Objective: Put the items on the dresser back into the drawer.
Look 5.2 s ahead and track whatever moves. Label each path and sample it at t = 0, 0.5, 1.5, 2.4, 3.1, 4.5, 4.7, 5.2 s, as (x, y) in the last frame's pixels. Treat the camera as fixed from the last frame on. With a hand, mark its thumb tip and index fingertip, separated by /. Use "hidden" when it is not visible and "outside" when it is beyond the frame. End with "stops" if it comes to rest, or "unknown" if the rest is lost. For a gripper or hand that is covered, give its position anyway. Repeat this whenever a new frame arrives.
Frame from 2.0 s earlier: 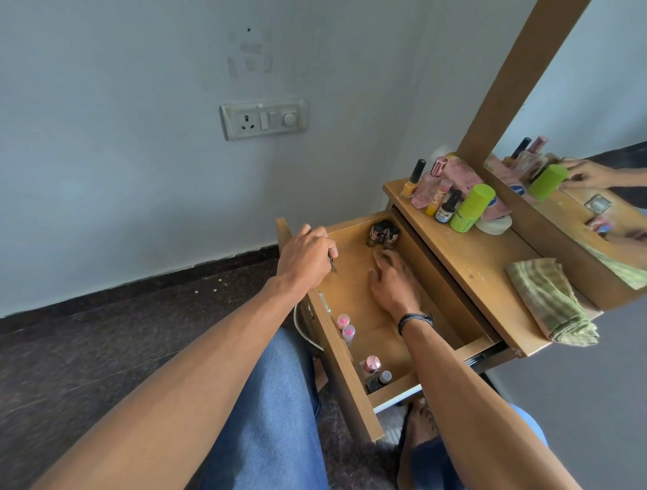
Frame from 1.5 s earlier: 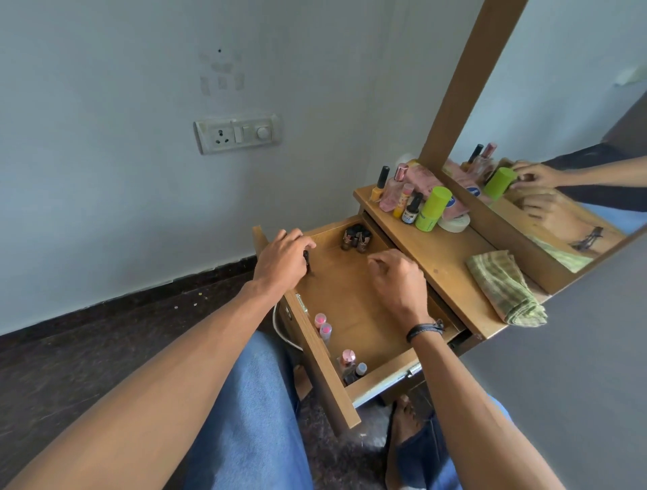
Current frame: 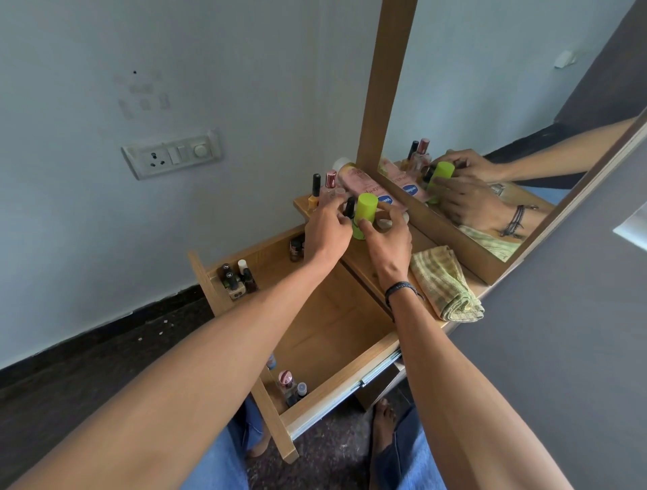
lime green bottle: (364, 215) (367, 216) (306, 283) (334, 277) stops
small dark bottle with white label: (349, 209) (353, 208) (295, 261) (320, 267) (323, 269) stops
yellow lip balm with pink cap: (341, 205) (341, 205) (341, 205) (341, 205) (341, 205) (341, 207) (343, 206) (353, 209)
left hand: (342, 214)/(345, 194) (354, 208)/(352, 202) (295, 262)/(292, 263) (314, 272)/(314, 260) (318, 277)/(320, 263) (334, 193)/(330, 180) (335, 189)/(329, 182) (336, 198)/(326, 197)
right hand: (361, 218)/(376, 207) (364, 219)/(377, 209) (298, 294)/(315, 281) (333, 285)/(342, 296) (335, 285)/(342, 300) (334, 198)/(340, 200) (337, 198)/(343, 201) (354, 201)/(357, 198)

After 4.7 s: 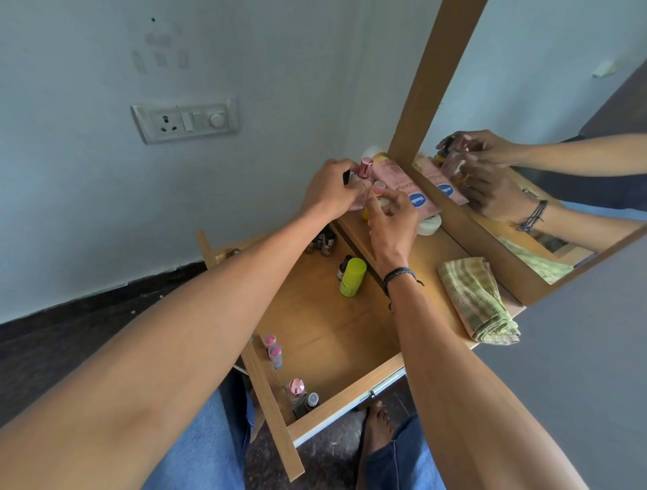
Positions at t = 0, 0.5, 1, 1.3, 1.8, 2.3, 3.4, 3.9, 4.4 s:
pink glass perfume bottle: (360, 184) (360, 192) (305, 261) (300, 300) (307, 330) (321, 366) (323, 379) stops
yellow lip balm with pink cap: (371, 200) (382, 204) (346, 268) (334, 328) (338, 340) hidden hidden hidden hidden
left hand: (367, 180)/(360, 171) (367, 190)/(355, 188) (310, 258)/(295, 264) (306, 301)/(293, 298) (313, 340)/(299, 333) (327, 374)/(321, 360) (319, 378)/(338, 356) (331, 367)/(334, 363) (311, 342)/(326, 357)
right hand: (370, 191)/(375, 194) (389, 196)/(392, 193) (348, 267)/(352, 271) (334, 333)/(338, 331) (334, 362)/(338, 352) (354, 356)/(358, 351) (350, 355)/(356, 348) (348, 354)/(354, 348) (340, 366)/(345, 358)

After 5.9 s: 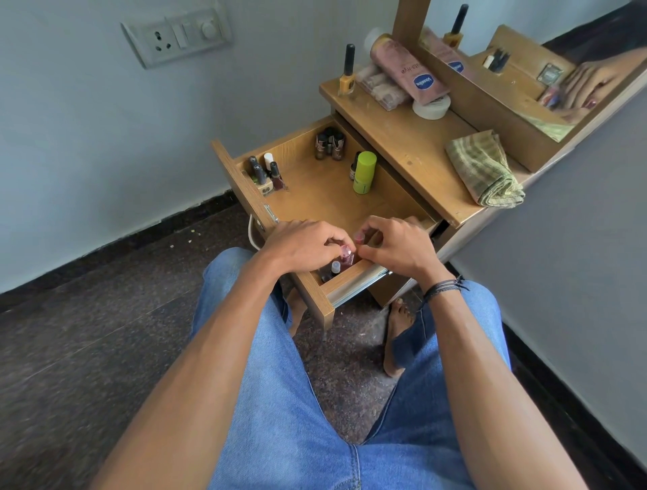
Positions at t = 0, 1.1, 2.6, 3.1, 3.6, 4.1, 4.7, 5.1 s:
yellow lip balm with pink cap: (359, 238) (358, 238) (361, 219) (341, 211) (336, 210) (290, 168) (292, 203) (291, 211)
left hand: (345, 244)/(356, 244) (329, 223)/(344, 240) (327, 215)/(337, 216) (328, 219)/(337, 209) (337, 225)/(333, 216) (298, 176)/(288, 182) (291, 214)/(295, 205) (282, 211)/(297, 208)
right hand: (356, 245)/(360, 238) (357, 246)/(360, 238) (357, 226)/(359, 222) (337, 220)/(340, 211) (337, 220)/(337, 206) (342, 218)/(341, 210) (342, 219)/(341, 213) (341, 221)/(341, 216)

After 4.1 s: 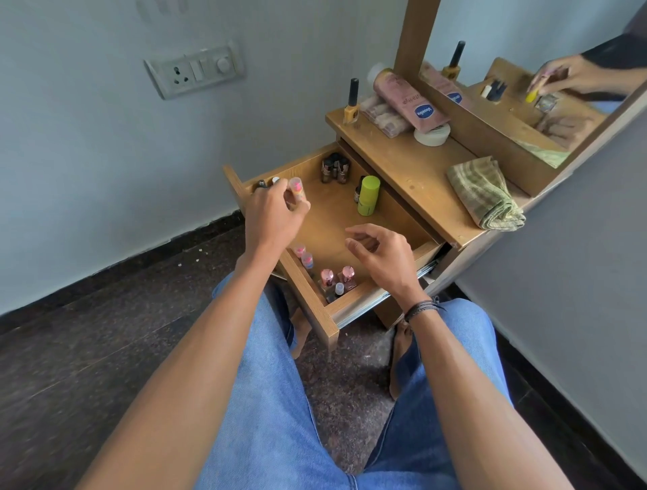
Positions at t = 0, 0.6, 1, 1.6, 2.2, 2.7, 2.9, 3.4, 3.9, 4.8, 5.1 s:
yellow lip balm with pink cap: (297, 192) (299, 225) (297, 232) (296, 240) hidden hidden hidden hidden (294, 244) stops
left hand: (304, 200)/(295, 205) (297, 235)/(301, 227) (289, 233)/(303, 229) (287, 226)/(303, 234) (291, 230)/(304, 236) (291, 226)/(300, 234) (289, 226)/(299, 234) (285, 220)/(302, 223) (282, 194)/(304, 188) (363, 113)/(353, 103) (346, 114)/(344, 107)
right hand: (346, 240)/(346, 232) (347, 241)/(346, 235) (346, 243)/(346, 238) (339, 246)/(339, 240) (319, 265)/(309, 254) (315, 271)/(307, 256) (315, 271)/(307, 256) (323, 270)/(313, 256) (336, 239)/(335, 232) (400, 145)/(399, 131) (399, 145)/(397, 135)

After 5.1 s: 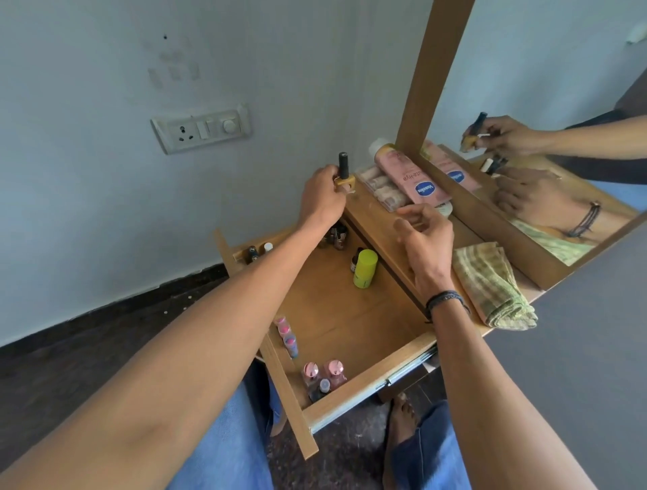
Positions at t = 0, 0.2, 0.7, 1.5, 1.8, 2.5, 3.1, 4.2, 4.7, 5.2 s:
yellow nail polish with tall black cap: (344, 176) (305, 209) (289, 279) (268, 276) (265, 273) (259, 278) stops
pink Vaseline lotion tube: (407, 176) (407, 176) (407, 176) (407, 176) (407, 176) (407, 176) (407, 176) (349, 258) (319, 284) (317, 294)
left hand: (345, 186)/(344, 179) (309, 221)/(309, 214) (290, 286)/(286, 272) (250, 278)/(233, 251) (250, 279)/(234, 254) (247, 278)/(235, 250) (361, 222)/(359, 195) (346, 254)/(338, 244) (316, 279)/(307, 282) (315, 287)/(300, 275)
right hand: (398, 224)/(396, 214) (390, 228)/(387, 219) (286, 291)/(289, 276) (277, 285)/(275, 275) (274, 281)/(281, 272) (307, 255)/(315, 252) (422, 215)/(431, 200) (361, 204)/(344, 210) (320, 301)/(334, 260) (311, 326)/(331, 277)

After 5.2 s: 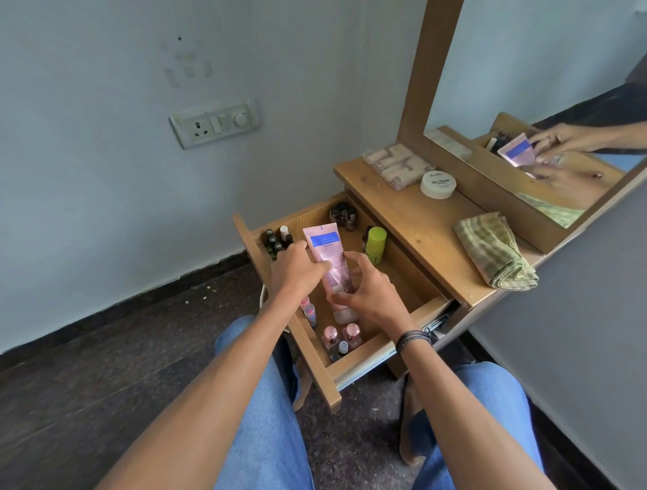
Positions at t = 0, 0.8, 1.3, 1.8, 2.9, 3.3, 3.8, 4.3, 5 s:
pink Vaseline lotion tube: (332, 270) (332, 294) (331, 296) (330, 282) (324, 284) (325, 283) (325, 287) (324, 285) (320, 289)
left hand: (330, 262)/(315, 252) (309, 259)/(316, 241) (310, 274)/(314, 262) (313, 272)/(312, 261) (319, 291)/(321, 287) (315, 288)/(319, 281) (285, 273)/(280, 241) (291, 277)/(277, 239) (290, 258)/(288, 233)
right hand: (328, 297)/(345, 253) (339, 291)/(340, 278) (326, 300)/(337, 285) (328, 292)/(339, 278) (328, 291)/(333, 293) (333, 290)/(337, 289) (323, 302)/(336, 279) (327, 296)/(337, 278) (327, 301)/(331, 283)

